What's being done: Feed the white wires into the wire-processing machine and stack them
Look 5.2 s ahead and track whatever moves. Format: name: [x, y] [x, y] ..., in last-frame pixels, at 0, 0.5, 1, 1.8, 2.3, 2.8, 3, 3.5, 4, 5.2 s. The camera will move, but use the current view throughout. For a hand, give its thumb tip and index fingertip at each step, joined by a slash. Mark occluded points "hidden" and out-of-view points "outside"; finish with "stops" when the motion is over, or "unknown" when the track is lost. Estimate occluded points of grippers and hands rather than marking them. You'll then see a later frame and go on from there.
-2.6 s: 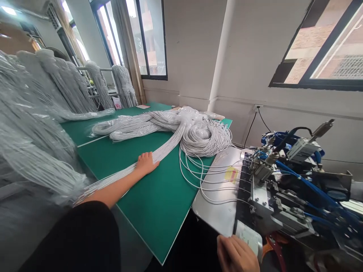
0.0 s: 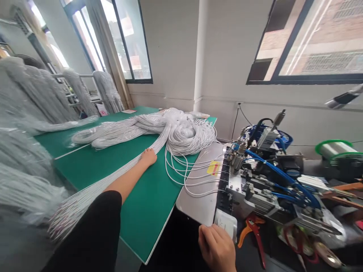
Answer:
bunch of white wires: [146, 156] [141, 161] [135, 166] [137, 190] [173, 179] [178, 177] [179, 177] [189, 180] [186, 178] [190, 190]
right hand: [202, 230]/[200, 233] [204, 230]/[203, 239] [202, 231]/[203, 239] [162, 198]/[160, 198] [171, 170]/[171, 172] [175, 175]/[176, 179] [176, 180]/[177, 184] [194, 199]/[190, 195] [190, 206]/[186, 202] [188, 213]/[187, 204]

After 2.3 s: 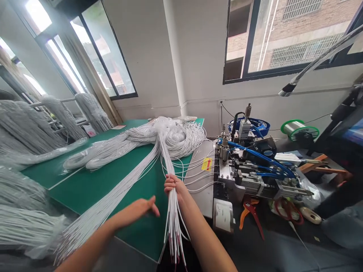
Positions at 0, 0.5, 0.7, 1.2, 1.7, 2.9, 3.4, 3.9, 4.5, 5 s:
bunch of white wires: [171, 181] [175, 178] [176, 177] [184, 178] [182, 178] [187, 186] [192, 182] [190, 185] stops
single white wire: hidden hidden hidden hidden hidden hidden hidden hidden [206, 203] [212, 194]
left hand: [154, 199]/[156, 209] [142, 180]/[141, 178] [145, 177]/[143, 178] [157, 166]/[154, 161] [156, 168]/[153, 166] [151, 215]/[167, 200] [134, 198]/[142, 186] [204, 193]/[207, 190] [203, 194]/[209, 192] [207, 202]/[214, 195]
right hand: [168, 173]/[168, 175] [172, 177]/[173, 180] [173, 181]/[175, 185] [191, 193]/[188, 192] [189, 201]/[186, 199] [188, 207]/[187, 200] [198, 205]/[195, 192] [208, 220]/[203, 208] [213, 210]/[214, 215] [221, 198]/[222, 204]

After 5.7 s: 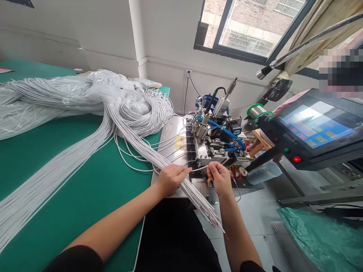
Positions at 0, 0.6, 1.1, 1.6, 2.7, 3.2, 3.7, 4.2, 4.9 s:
single white wire: [199, 169] [198, 172] [196, 173] [196, 172] [188, 162] stops
single white wire: hidden hidden hidden hidden [208, 197] [199, 179] [196, 173] [194, 172] [190, 163]
left hand: [185, 173]/[191, 169] [185, 175]/[191, 173] [182, 173]/[191, 172] [182, 174]/[190, 172] [184, 177]/[191, 177] [187, 180]/[190, 179] [186, 177]/[190, 173] [180, 173]/[188, 172] [179, 176]/[187, 174]
right hand: [210, 164]/[209, 170] [210, 170]/[205, 169] [206, 173]/[205, 175] [204, 170]/[206, 176] [215, 198]/[214, 203] [211, 172]/[209, 171] [206, 173]/[206, 172] [204, 170]/[206, 176] [211, 175]/[210, 179]

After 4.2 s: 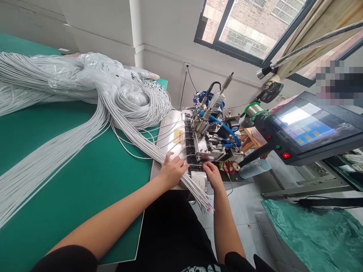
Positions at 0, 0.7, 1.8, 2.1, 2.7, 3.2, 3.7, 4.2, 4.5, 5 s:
single white wire: [195, 165] [191, 156] [191, 156] [191, 156] [191, 156] [191, 156] [191, 156] hidden hidden hidden
single white wire: hidden hidden [195, 166] [196, 170] [196, 170] [199, 166] [198, 165] [192, 156] stops
single white wire: hidden hidden hidden hidden hidden hidden hidden hidden [204, 190] [206, 173]
left hand: [181, 167]/[188, 166] [179, 169]/[187, 168] [184, 161]/[185, 163] [184, 166]/[185, 170] [188, 167]/[187, 171] [186, 164]/[193, 165] [186, 165]/[193, 165] [183, 166]/[191, 167] [184, 166]/[190, 169] [182, 168]/[197, 167]
right hand: [203, 165]/[205, 170] [210, 169]/[208, 173] [204, 166]/[202, 170] [205, 168]/[204, 172] [200, 165]/[199, 170] [206, 164]/[205, 168] [203, 165]/[204, 170] [209, 168]/[208, 173] [209, 193]/[209, 198] [215, 177]/[213, 179]

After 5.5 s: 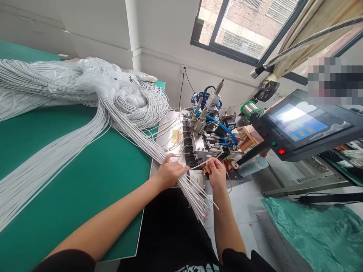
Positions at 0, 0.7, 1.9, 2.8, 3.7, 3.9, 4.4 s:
single white wire: [199, 165] [193, 164] [188, 154] stops
single white wire: hidden hidden [192, 178] [194, 167] [195, 163] stops
right hand: [210, 159]/[208, 163] [201, 163]/[203, 168] [196, 178]/[196, 182] [203, 165]/[203, 167] stops

